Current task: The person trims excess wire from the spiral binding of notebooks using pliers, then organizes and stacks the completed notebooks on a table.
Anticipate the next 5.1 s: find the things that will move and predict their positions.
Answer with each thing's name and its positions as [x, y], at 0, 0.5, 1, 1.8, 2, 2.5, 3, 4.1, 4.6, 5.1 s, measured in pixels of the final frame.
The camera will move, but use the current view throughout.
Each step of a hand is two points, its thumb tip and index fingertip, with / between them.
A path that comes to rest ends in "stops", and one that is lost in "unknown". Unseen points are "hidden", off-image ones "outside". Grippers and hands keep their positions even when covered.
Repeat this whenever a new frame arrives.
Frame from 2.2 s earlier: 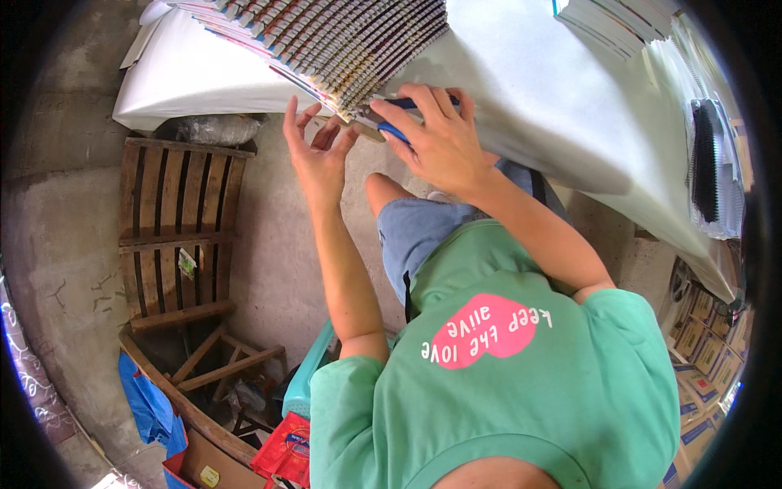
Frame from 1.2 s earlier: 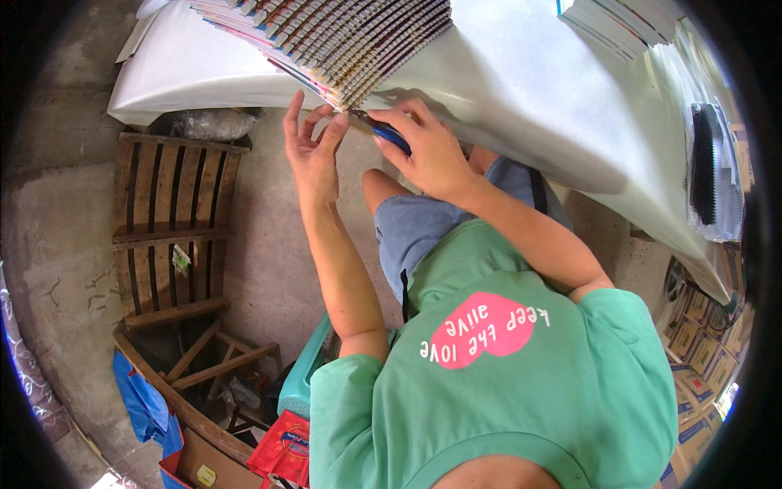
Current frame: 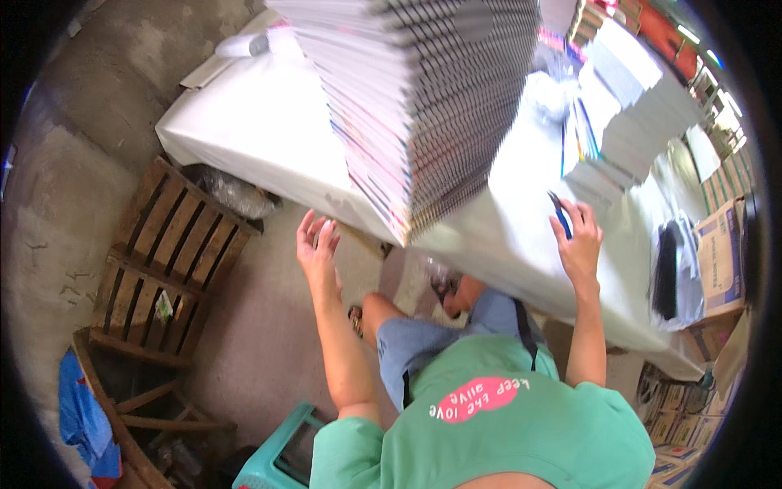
blue-handled pliers: [561, 215] [552, 227] [532, 182] hidden hidden hidden hidden hidden hidden hidden
stack of dark purple Glam Girl notebooks: [428, 49] [428, 49] [428, 49] [462, 45] [474, 53] [493, 85] [483, 70] [507, 102] [513, 101] [444, 3]
left hand: [328, 225]/[312, 213] [253, 149]/[255, 143] outside/[353, 23] outside/[441, 34] outside/[430, 45] outside/[441, 38] outside/[424, 56] [449, 4]/[461, 63] outside/[475, 70] [324, 13]/[396, 31]
right hand: [552, 221]/[561, 202] [541, 234]/[551, 212] [618, 91]/[574, 102] [581, 34]/[520, 39] [613, 63]/[555, 62] [670, 131]/[625, 132] [639, 101]/[596, 116] [649, 104]/[617, 127] [669, 120]/[638, 147] outside/[582, 31]

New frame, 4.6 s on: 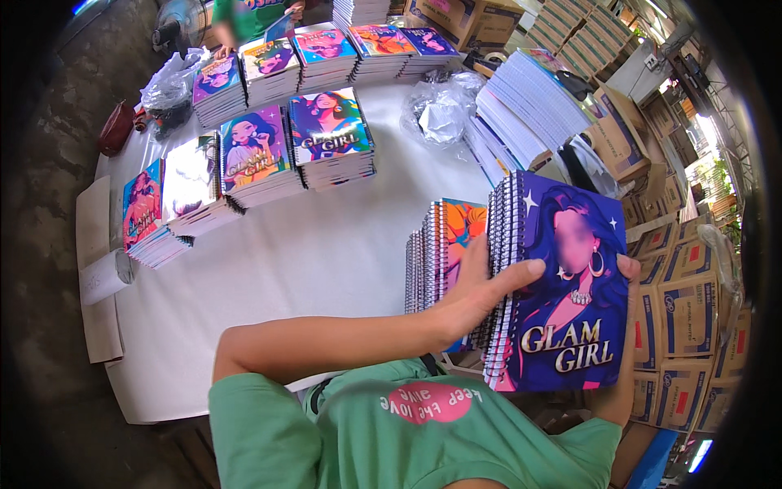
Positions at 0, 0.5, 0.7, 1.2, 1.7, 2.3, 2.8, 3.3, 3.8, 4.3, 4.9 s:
stack of dark purple Glam Girl notebooks: [560, 284] [529, 265] [361, 368] [263, 351] [274, 351] [269, 351] [259, 344] [267, 344] [257, 296] [297, 148] [277, 121]
left hand: [533, 259]/[491, 235] [393, 311]/[443, 261] [295, 282]/[331, 257] [236, 370]/[225, 309] [253, 393]/[224, 320] [245, 390]/[219, 318] [246, 385]/[236, 312] [242, 373]/[248, 313] [226, 326]/[246, 294] [212, 196]/[262, 148] [252, 163]/[287, 141]
right hand: [625, 241]/[595, 226] [640, 347]/[621, 293] [516, 375]/[509, 291] [313, 375]/[302, 312] [337, 363]/[297, 288] [321, 234]/[320, 225] [297, 312]/[281, 299] [313, 370]/[304, 294] [276, 319]/[311, 248] [308, 28]/[321, 42] [446, 198]/[443, 179]

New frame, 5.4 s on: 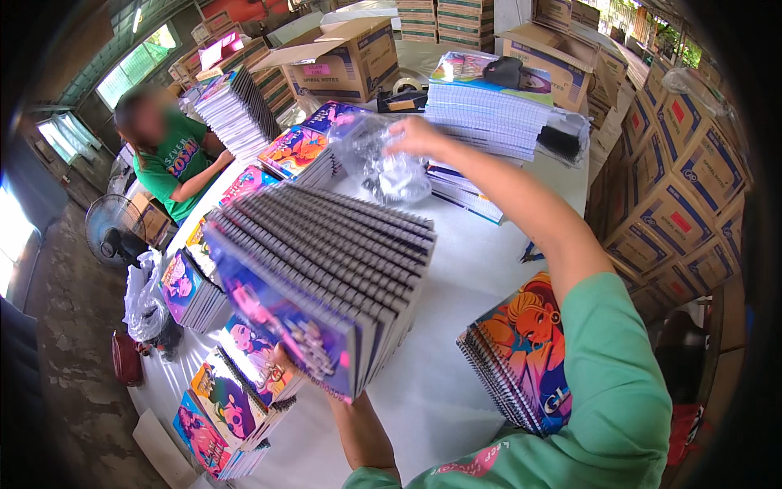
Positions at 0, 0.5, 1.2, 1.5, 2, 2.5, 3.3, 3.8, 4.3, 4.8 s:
stack of dark purple Glam Girl notebooks: [320, 287] [410, 214] [390, 220] [376, 221] [364, 225] [370, 225] [364, 230] stops
stack of orange blonde-girl notebooks: [525, 352] [525, 352] [525, 352] [525, 352] [525, 352] [525, 352] [549, 339] [556, 327] [588, 320] [583, 321]
clear plastic bag: [381, 159] [381, 113] [388, 136] [391, 160] stops
left hand: [280, 349]/[300, 304] [372, 243]/[387, 216] [363, 223]/[363, 224] [348, 215]/[318, 226] [446, 224]/[430, 195] [433, 228]/[432, 218] [535, 386]/[484, 357] [567, 364]/[498, 343] [603, 359]/[531, 335] [589, 360]/[525, 330]
right hand: [385, 158]/[387, 138] [369, 94]/[374, 91] [404, 140]/[405, 116] [437, 100]/[425, 115] [516, 90]/[470, 120] [548, 123]/[506, 140] [586, 273]/[564, 283] [591, 268]/[570, 275] [613, 276]/[593, 283] [601, 275]/[580, 282]

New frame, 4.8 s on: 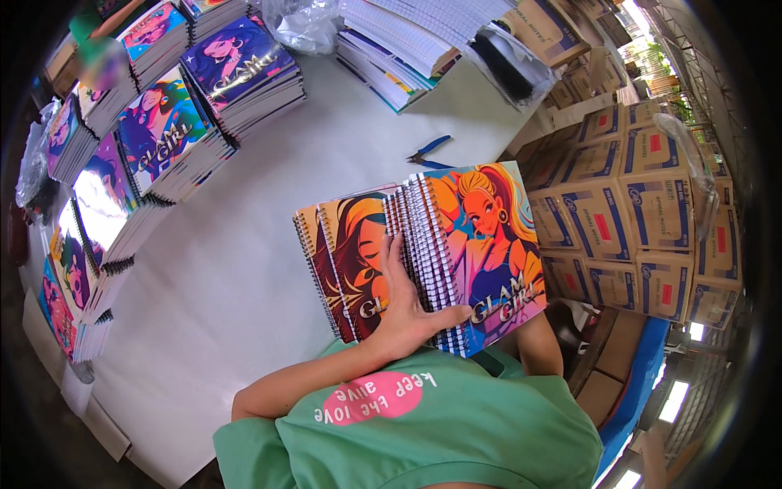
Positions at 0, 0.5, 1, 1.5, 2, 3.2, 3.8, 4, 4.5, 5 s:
stack of orange blonde-girl notebooks: [474, 257] [477, 260] [239, 426] [189, 452] [181, 407] [126, 386] stops
stack of headband-girl notebooks: [348, 263] [348, 263] [348, 263] [348, 263] [348, 263] [348, 263] [384, 251] [373, 255] [325, 258] [163, 322]
left hand: [471, 308]/[397, 239] [415, 254]/[420, 235] [181, 393]/[192, 329] [160, 430]/[160, 389] [156, 420]/[159, 385] [100, 436]/[95, 419] [334, 272]/[304, 252] [354, 275]/[313, 249] [293, 290]/[271, 262] [146, 357]/[152, 335]
right hand: [511, 217]/[481, 214] [533, 236]/[498, 217] [270, 446]/[241, 364] [179, 411]/[163, 380] [164, 394]/[171, 349] [145, 401]/[137, 367] [444, 210]/[410, 206] [435, 210]/[394, 212] [376, 223]/[342, 223] [166, 283]/[159, 301]

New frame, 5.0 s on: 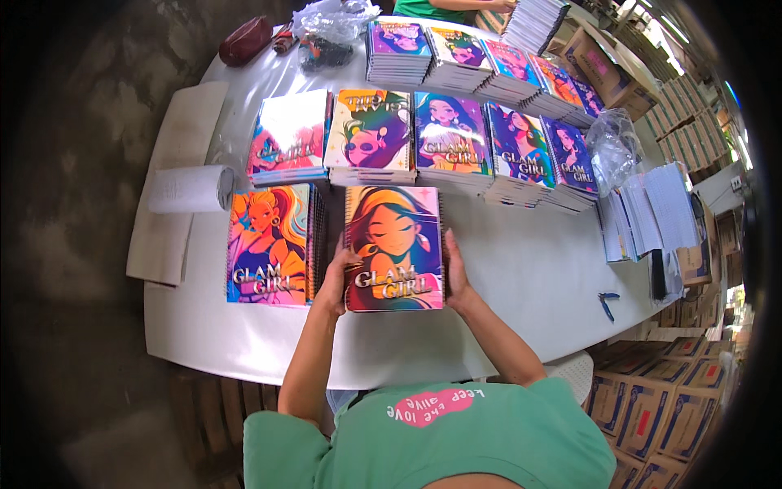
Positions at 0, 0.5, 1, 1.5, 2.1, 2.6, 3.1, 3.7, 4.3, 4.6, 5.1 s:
stack of orange blonde-girl notebooks: [275, 244] [275, 244] [255, 245] [360, 242] stops
stack of headband-girl notebooks: [393, 248] [378, 246] [356, 243] [374, 229] [374, 229] hidden hidden hidden hidden hidden hidden
white plastic stool: [569, 377] [569, 377] [569, 377] [569, 377] [559, 383] [569, 386] [627, 362] hidden hidden hidden hidden
green and purple cartoon-cover notebook: hidden hidden hidden [688, 202] [688, 202] [688, 202] [688, 202] [686, 207] [682, 173] [692, 170] [700, 195]
black rubber pad: hidden hidden hidden [695, 204] [695, 204] [695, 204] [695, 204] [695, 204] [684, 167] [690, 164] [698, 193]
left hand: [354, 254]/[369, 246] [294, 348]/[306, 335] [203, 273]/[229, 251] [414, 278]/[379, 210] [570, 337]/[583, 300] [580, 343]/[584, 328] [584, 342]/[580, 333] [578, 337]/[575, 333] [578, 328]/[577, 319] [595, 311]/[592, 292] [618, 287]/[622, 267]
right hand: [450, 231]/[411, 233] [442, 255]/[408, 251] [422, 253]/[388, 249] [593, 368]/[582, 345] [526, 398]/[524, 398] [533, 398]/[534, 395] [644, 335]/[646, 330] [695, 205]/[684, 178] [689, 159]/[683, 161] [704, 152]/[702, 146] [702, 200]/[699, 199]

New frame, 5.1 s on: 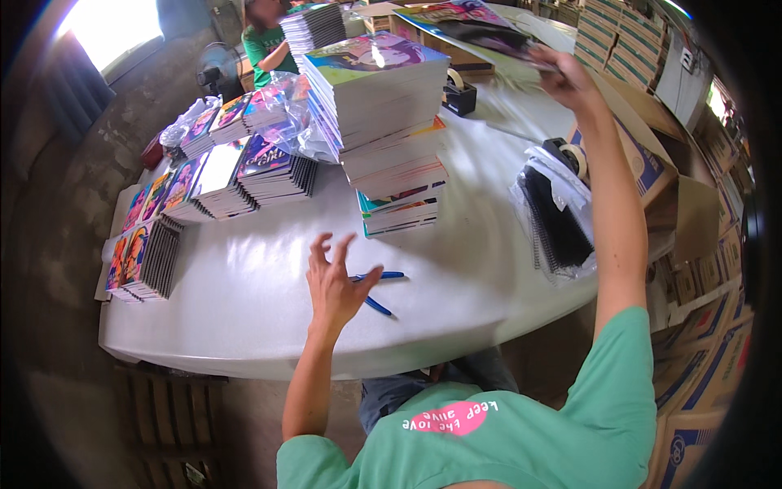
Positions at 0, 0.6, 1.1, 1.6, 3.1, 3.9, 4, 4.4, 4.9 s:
blue-handled pliers: [376, 289] [391, 250] stops
green and purple cartoon-cover notebook: [477, 31] [516, 201] [423, 293] [412, 303] [387, 295] [376, 302] stops
black rubber pad: [483, 34] [506, 217] stops
black spiral coil: hidden hidden hidden hidden [523, 249] [468, 297] [466, 294] [482, 289] [477, 320]
left hand: [377, 269]/[352, 234] [389, 266]/[363, 251] [399, 303]/[366, 262] [393, 313]/[360, 295] [440, 307]/[446, 297] [440, 303]/[436, 281] [442, 301]/[434, 278] [435, 300]/[400, 288] [433, 317]/[405, 306]
right hand: [533, 47]/[528, 49] [540, 195]/[531, 175] [514, 291]/[477, 276] [437, 311]/[440, 295] [514, 229]/[497, 221] [471, 300]/[458, 295] [464, 307]/[455, 291] [475, 292]/[474, 274] [527, 224]/[506, 212]

